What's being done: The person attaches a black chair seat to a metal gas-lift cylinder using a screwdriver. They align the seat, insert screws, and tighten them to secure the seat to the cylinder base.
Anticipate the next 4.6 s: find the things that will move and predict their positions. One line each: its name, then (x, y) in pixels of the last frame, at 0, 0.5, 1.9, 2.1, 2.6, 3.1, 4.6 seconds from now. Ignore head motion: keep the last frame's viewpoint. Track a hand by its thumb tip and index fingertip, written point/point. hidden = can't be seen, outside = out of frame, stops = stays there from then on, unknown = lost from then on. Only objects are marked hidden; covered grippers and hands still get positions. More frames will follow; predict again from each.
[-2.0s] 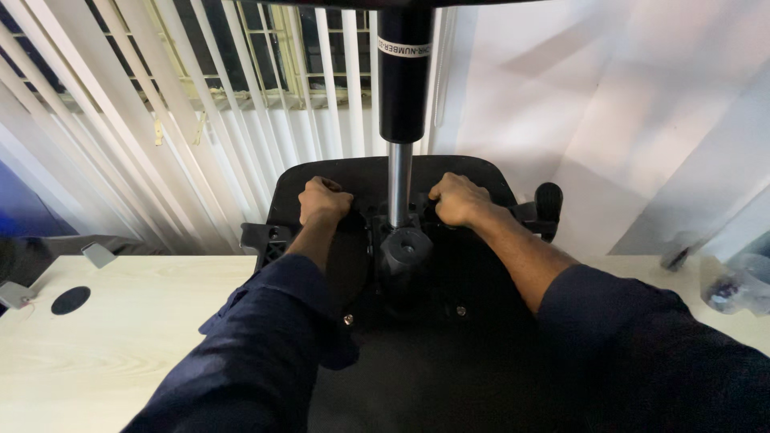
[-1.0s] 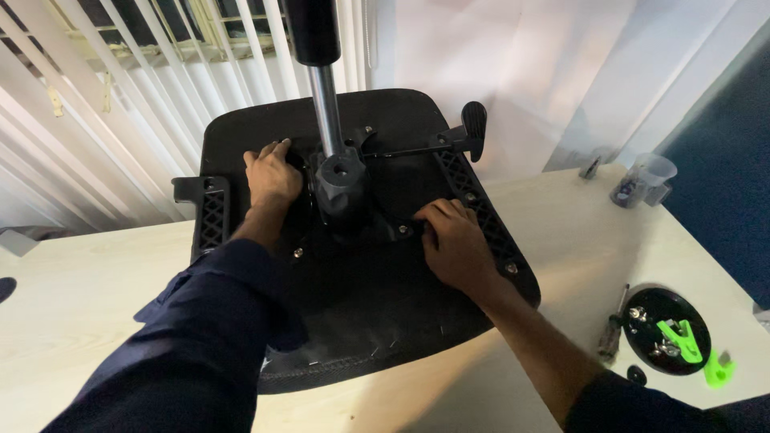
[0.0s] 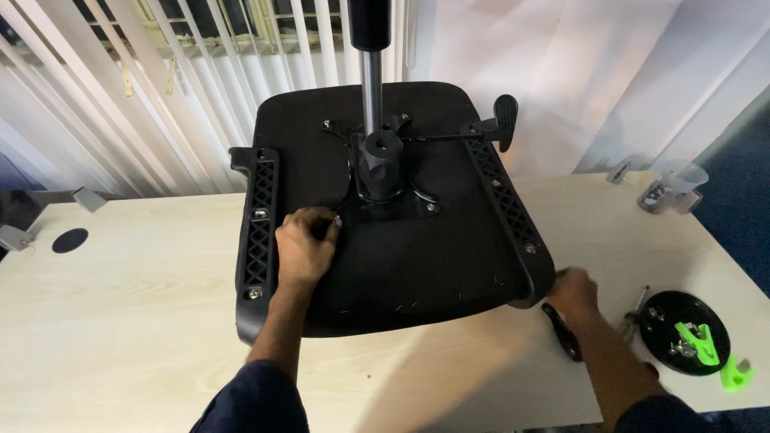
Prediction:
black-handled screwdriver: (562, 332) (552, 317) (475, 243) (456, 241) (411, 186) (366, 159) (300, 124)
right hand: (533, 283)/(551, 280) (545, 325)/(570, 314) (504, 270)/(495, 241) (489, 262)/(477, 238) (417, 170)/(433, 149) (369, 136)/(389, 110) (266, 102)/(295, 81)

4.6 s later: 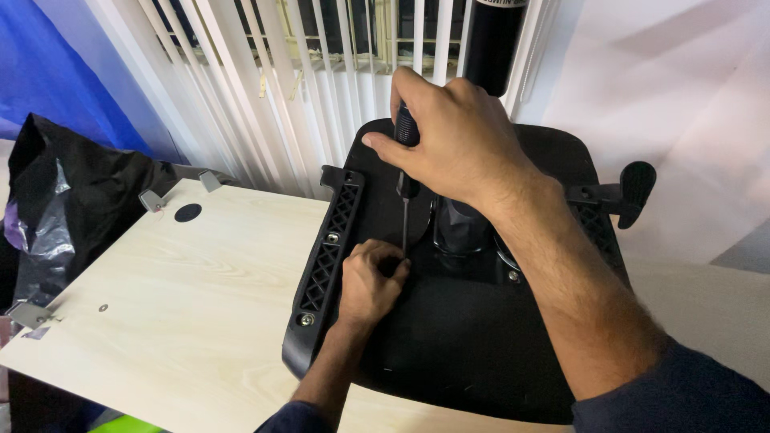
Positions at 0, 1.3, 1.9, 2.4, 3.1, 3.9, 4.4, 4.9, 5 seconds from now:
black-handled screwdriver: (407, 174) (391, 180) (405, 183) (391, 180) (411, 175) (412, 169) (386, 183) stops
right hand: (375, 140)/(410, 123) (373, 177)/(381, 142) (382, 168)/(397, 149) (360, 177)/(375, 147) (391, 159)/(403, 134) (393, 150)/(414, 102) (363, 196)/(362, 157) (361, 201)/(363, 163) (357, 195)/(362, 161)

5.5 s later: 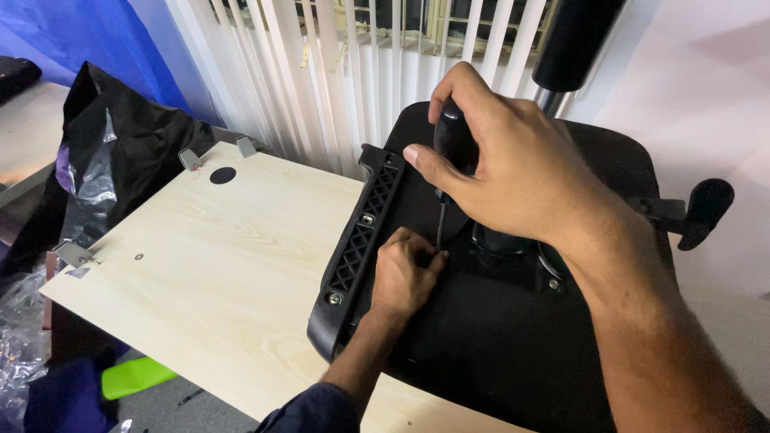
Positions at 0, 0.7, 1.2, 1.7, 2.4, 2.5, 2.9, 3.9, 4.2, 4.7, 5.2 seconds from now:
black-handled screwdriver: (450, 166) (432, 163) (431, 163) (440, 171) (431, 160) (446, 159) (458, 172) (485, 162) (477, 170) (482, 182) (480, 158)
left hand: (444, 255)/(431, 253) (444, 255)/(434, 253) (442, 256)/(434, 252) (442, 257)/(435, 250) (443, 254)/(440, 242) (443, 254)/(439, 246) (442, 253)/(437, 247) (442, 256)/(438, 245) (444, 257)/(439, 244) (443, 252)/(437, 246) (428, 257)/(434, 240)
right hand: (420, 158)/(443, 126) (391, 156)/(399, 122) (399, 153)/(399, 117) (419, 127)/(405, 111) (393, 141)/(396, 105) (418, 135)/(416, 113) (444, 89)/(443, 137) (512, 70)/(475, 115) (482, 92)/(468, 149) (518, 76)/(491, 126) (496, 88)/(476, 78)

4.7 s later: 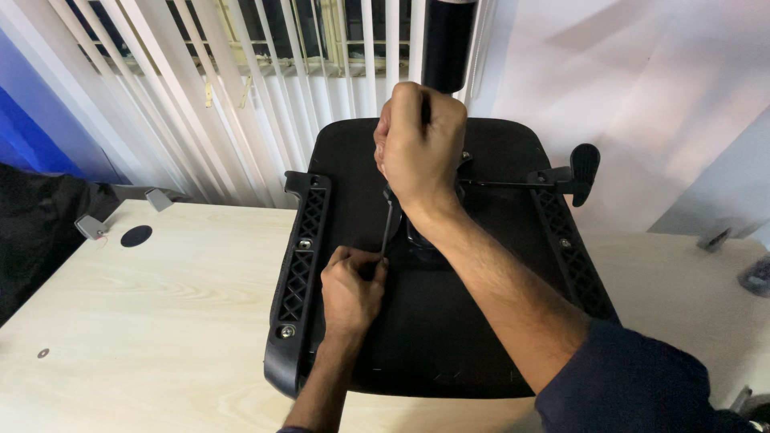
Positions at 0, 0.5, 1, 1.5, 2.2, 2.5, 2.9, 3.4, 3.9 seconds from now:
black-handled screwdriver: (393, 190) (384, 169) (370, 182) (365, 187) (338, 216) (359, 182) (354, 185) (382, 181) (368, 161)
right hand: (400, 90)/(389, 138) (381, 104)/(364, 98) (360, 117)/(360, 149) (350, 134)/(351, 163) (307, 190)/(301, 210) (350, 110)/(333, 136) (336, 132)/(323, 156) (365, 119)/(363, 115) (333, 122)/(352, 118)

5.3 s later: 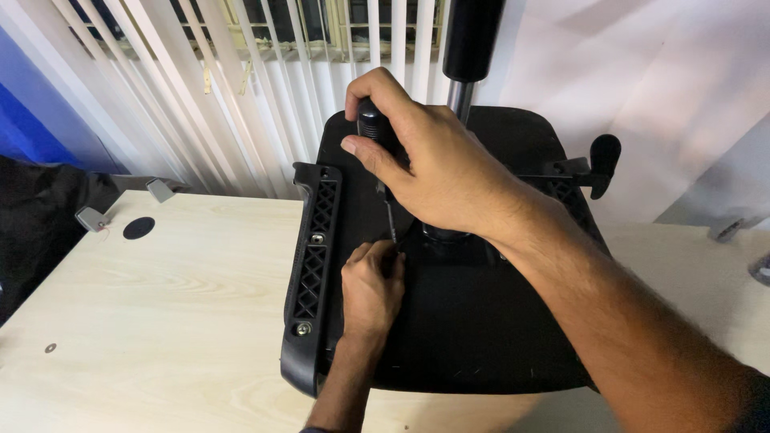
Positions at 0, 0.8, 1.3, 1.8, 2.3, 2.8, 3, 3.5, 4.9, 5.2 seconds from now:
black-handled screwdriver: (384, 166) (402, 159) (426, 157) (425, 156) (411, 155) (410, 167) (409, 164) (415, 173) (384, 180) (387, 173)
right hand: (348, 150)/(353, 121) (368, 132)/(381, 109) (407, 132)/(421, 101) (408, 129)/(414, 94) (397, 143)/(395, 97) (386, 149)/(408, 110) (402, 155)/(407, 107) (399, 154)/(423, 112) (368, 193)/(392, 151) (366, 186)/(393, 140)

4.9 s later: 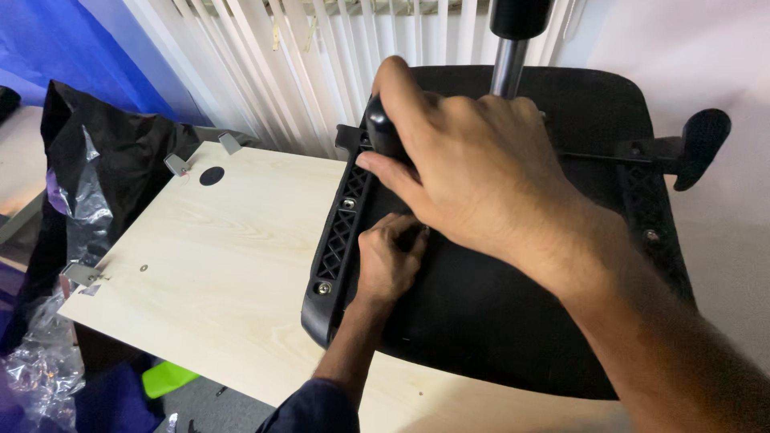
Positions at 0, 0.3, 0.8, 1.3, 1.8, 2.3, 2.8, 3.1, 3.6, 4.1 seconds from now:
black-handled screwdriver: (391, 144) (396, 137) (409, 120) (429, 135) (418, 142) (418, 136) (412, 136) (410, 128) (410, 142) (395, 142)
right hand: (374, 158)/(402, 113) (373, 151)/(404, 101) (392, 136)/(405, 94) (402, 137)/(412, 103) (388, 67)/(384, 81) (386, 56)/(387, 70) (372, 71)/(385, 66) (374, 64)/(390, 60) (379, 94)/(399, 80) (370, 104)/(364, 52)

